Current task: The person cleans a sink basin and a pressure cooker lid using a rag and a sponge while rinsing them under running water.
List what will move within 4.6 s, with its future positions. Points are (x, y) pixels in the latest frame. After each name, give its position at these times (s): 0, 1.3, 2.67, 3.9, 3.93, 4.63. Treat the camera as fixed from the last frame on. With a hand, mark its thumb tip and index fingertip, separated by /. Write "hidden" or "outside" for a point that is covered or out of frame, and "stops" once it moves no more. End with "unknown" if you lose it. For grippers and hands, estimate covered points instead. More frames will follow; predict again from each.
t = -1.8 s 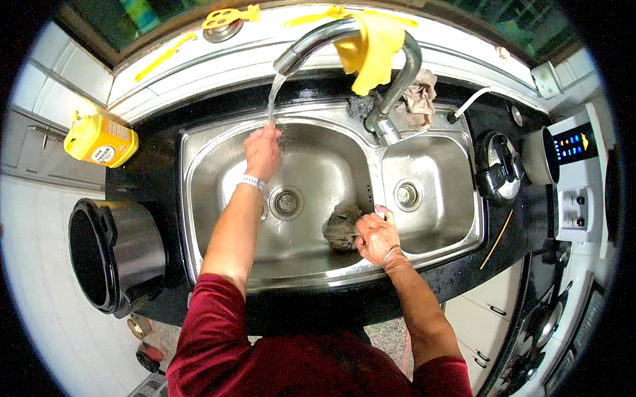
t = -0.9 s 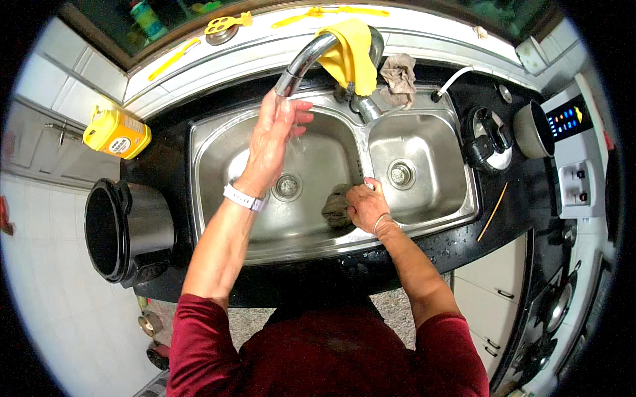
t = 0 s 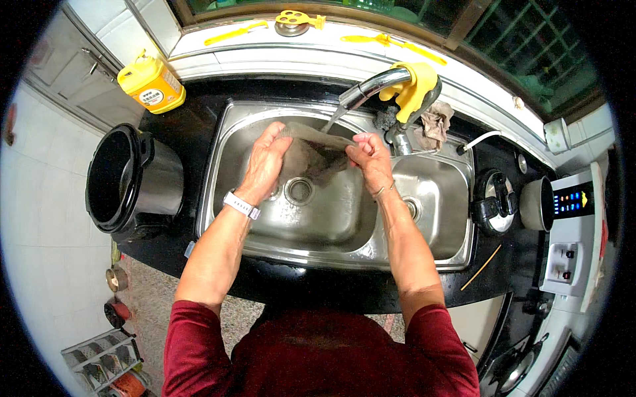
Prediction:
grey cleaning rag: (318, 152) (306, 176) (310, 187) (315, 176) (317, 176) (303, 135)
left hand: (287, 139)/(293, 130) (295, 154)/(303, 152) (277, 159)/(293, 157) (276, 190)/(272, 177) (274, 184)/(269, 175) (317, 87)/(314, 93)
right hand: (348, 151)/(354, 142) (310, 149)/(316, 151) (288, 168)/(289, 162) (349, 148)/(346, 147) (347, 149)/(344, 148) (285, 180)/(290, 140)

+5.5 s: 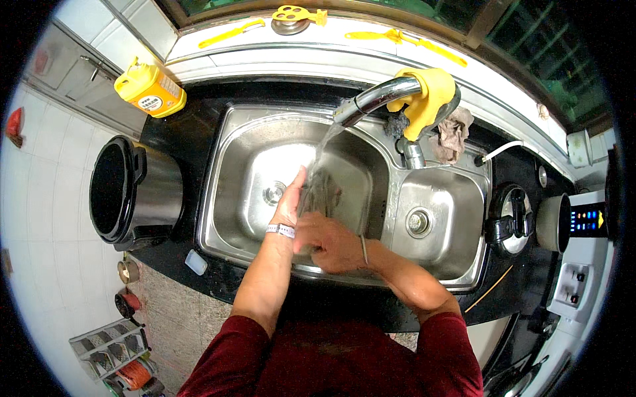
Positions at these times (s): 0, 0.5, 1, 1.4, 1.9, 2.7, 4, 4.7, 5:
grey cleaning rag: (318, 195) (322, 184) (324, 181) (321, 192) (319, 178) (332, 187) (333, 202) (349, 233) (288, 277)
left hand: (305, 167)/(331, 177) (300, 172)/(325, 169) (334, 191)/(330, 188) (313, 184)/(332, 192) (339, 195)/(330, 190) (347, 197)/(352, 204) (336, 224)/(325, 208) (303, 235)/(307, 218) (269, 274)/(277, 248)
right hand: (312, 246)/(300, 242) (352, 158)/(326, 156) (311, 154)/(313, 154) (334, 179)/(321, 158) (314, 161)/(315, 154) (327, 146)/(315, 147) (328, 190)/(332, 181) (391, 223)/(394, 203) (310, 307)/(308, 263)

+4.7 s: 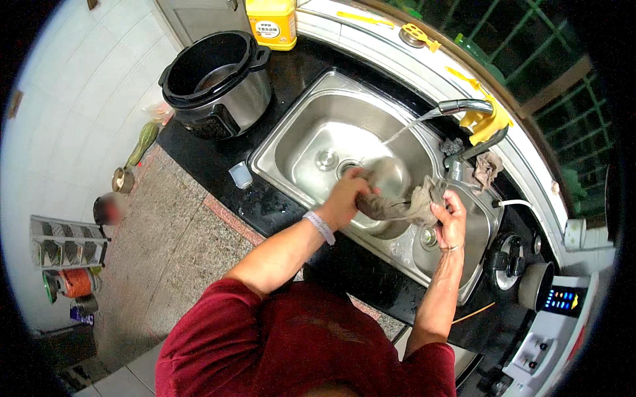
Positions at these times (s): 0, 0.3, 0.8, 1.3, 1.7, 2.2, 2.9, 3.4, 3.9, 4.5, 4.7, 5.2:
grey cleaning rag: (399, 201) (350, 209) (303, 257) (318, 309) (360, 293) (419, 304) (358, 261) (244, 181) (232, 172) (264, 182) (274, 162) (326, 94)
small translucent plastic cup: (240, 175) (240, 175) (240, 175) (240, 175) (240, 175) (240, 175) (247, 171) (176, 187) (173, 200) (168, 209) (172, 216) (180, 215)
left hand: (367, 185)/(372, 176) (344, 194)/(354, 179) (264, 225)/(274, 198) (316, 303)/(338, 285) (347, 298)/(358, 294) (387, 268)/(394, 258) (255, 192)/(251, 166) (183, 191)/(177, 178) (179, 204)/(175, 192) (173, 211)/(169, 203) (175, 217)/(172, 211) (186, 214)/(181, 209)
right hand: (430, 209)/(437, 194) (351, 248)/(367, 206) (347, 265)/(350, 254) (354, 297)/(369, 285) (362, 309)/(367, 302) (451, 314)/(468, 318) (310, 255)/(328, 232) (208, 202)/(201, 179) (211, 185)/(212, 165) (282, 133)/(282, 117) (294, 109)/(300, 94) (350, 54)/(354, 51)

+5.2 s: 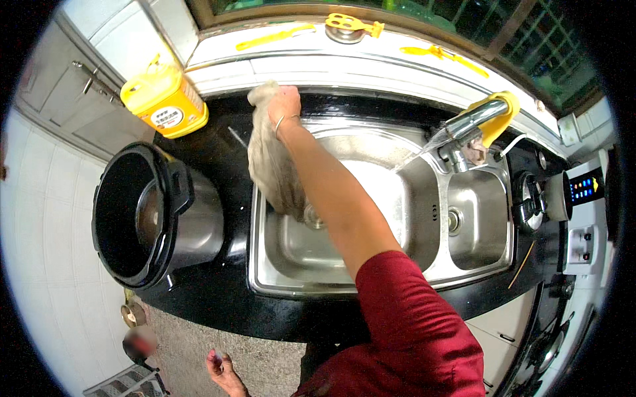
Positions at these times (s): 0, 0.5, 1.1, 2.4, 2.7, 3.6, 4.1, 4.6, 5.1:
grey cleaning rag: (272, 154) (310, 126) (276, 112) (270, 172) (258, 190) (195, 183) (226, 231) (231, 181) (181, 281)
black and steel pressure cooker body: (157, 215) (157, 215) (157, 215) (155, 218) (148, 224) (126, 285) (126, 283) (122, 222) (125, 206)
small translucent plastic cup: (219, 357) (212, 353) (218, 375) hidden hidden hidden hidden hidden hidden
left hand: (224, 355)/(214, 350) (222, 355)/(210, 349) (225, 374)/(215, 370) (118, 215)/(118, 212) (108, 238)/(113, 226) (99, 305)/(100, 293) (96, 298)/(96, 287) (91, 233)/(93, 233) (102, 204)/(105, 202)
right hand: (271, 91)/(273, 84) (317, 135)/(315, 118) (266, 115)/(273, 106) (244, 174)/(251, 158) (239, 172)/(242, 166) (173, 205)/(169, 188) (214, 274)/(200, 255) (230, 221)/(219, 204) (170, 294)/(158, 275)

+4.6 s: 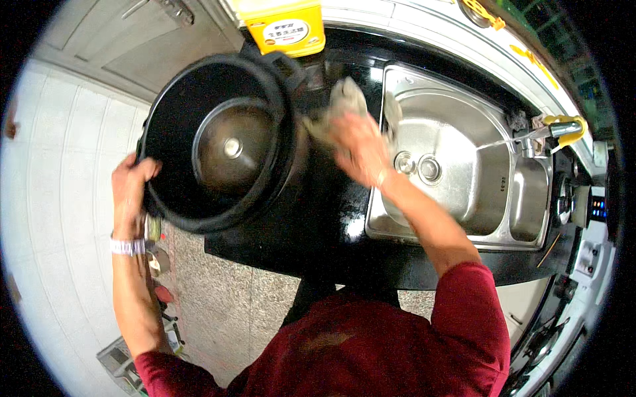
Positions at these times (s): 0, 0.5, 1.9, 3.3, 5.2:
grey cleaning rag: (350, 114) (267, 223) (366, 214) (495, 234) (447, 209)
black and steel pressure cooker body: (227, 144) (254, 111) (261, 98) (274, 107) (274, 107)
small translucent plastic cup: hidden hidden hidden (309, 297) (287, 292)
left hand: (151, 165)/(153, 165) (178, 123)/(178, 122) (171, 91)/(178, 101) (309, 295)/(311, 288) (297, 280)/(296, 277)
right hand: (340, 158)/(331, 136) (248, 239)/(235, 217) (373, 232)/(377, 215) (492, 245)/(495, 234) (441, 215)/(447, 213)

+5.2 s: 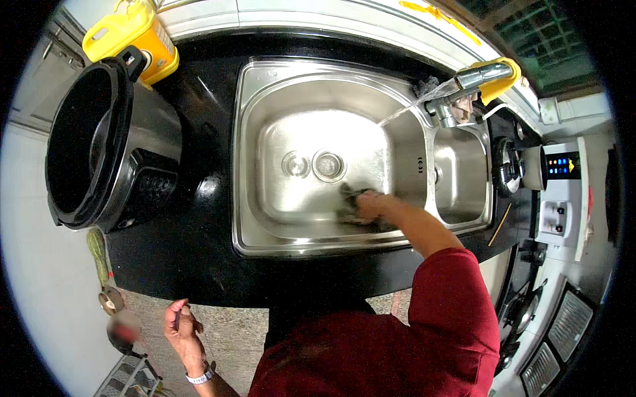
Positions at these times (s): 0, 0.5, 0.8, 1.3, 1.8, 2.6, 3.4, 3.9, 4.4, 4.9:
grey cleaning rag: (360, 205) (378, 153) (367, 209) (359, 230) (451, 237) (472, 206) (412, 143) (398, 145) (447, 170) (435, 210)
chrome swivel faucet spout: (484, 74) (484, 74) (484, 74) (484, 74) (484, 74) (489, 99) (483, 104) stops
small translucent plastic cup: (178, 319) (186, 318) (182, 324) (191, 313) (348, 137) (495, 143) (421, 209) (359, 271) (369, 268) (375, 274)
left hand: (184, 307)/(185, 303) (193, 311)/(194, 308) (188, 315)/(190, 310) (203, 300)/(207, 295) (373, 149)/(356, 116) (494, 164)/(488, 144) (432, 202)/(418, 202) (368, 261)/(360, 259) (379, 258)/(371, 254) (384, 263)/(381, 258)
right hand: (352, 213)/(362, 209) (372, 180)/(375, 165) (332, 221)/(335, 208) (358, 245)/(357, 229) (455, 246)/(452, 233) (477, 213)/(470, 203) (427, 129)/(419, 126) (394, 151)/(393, 146) (446, 183)/(442, 179) (428, 212)/(425, 211)

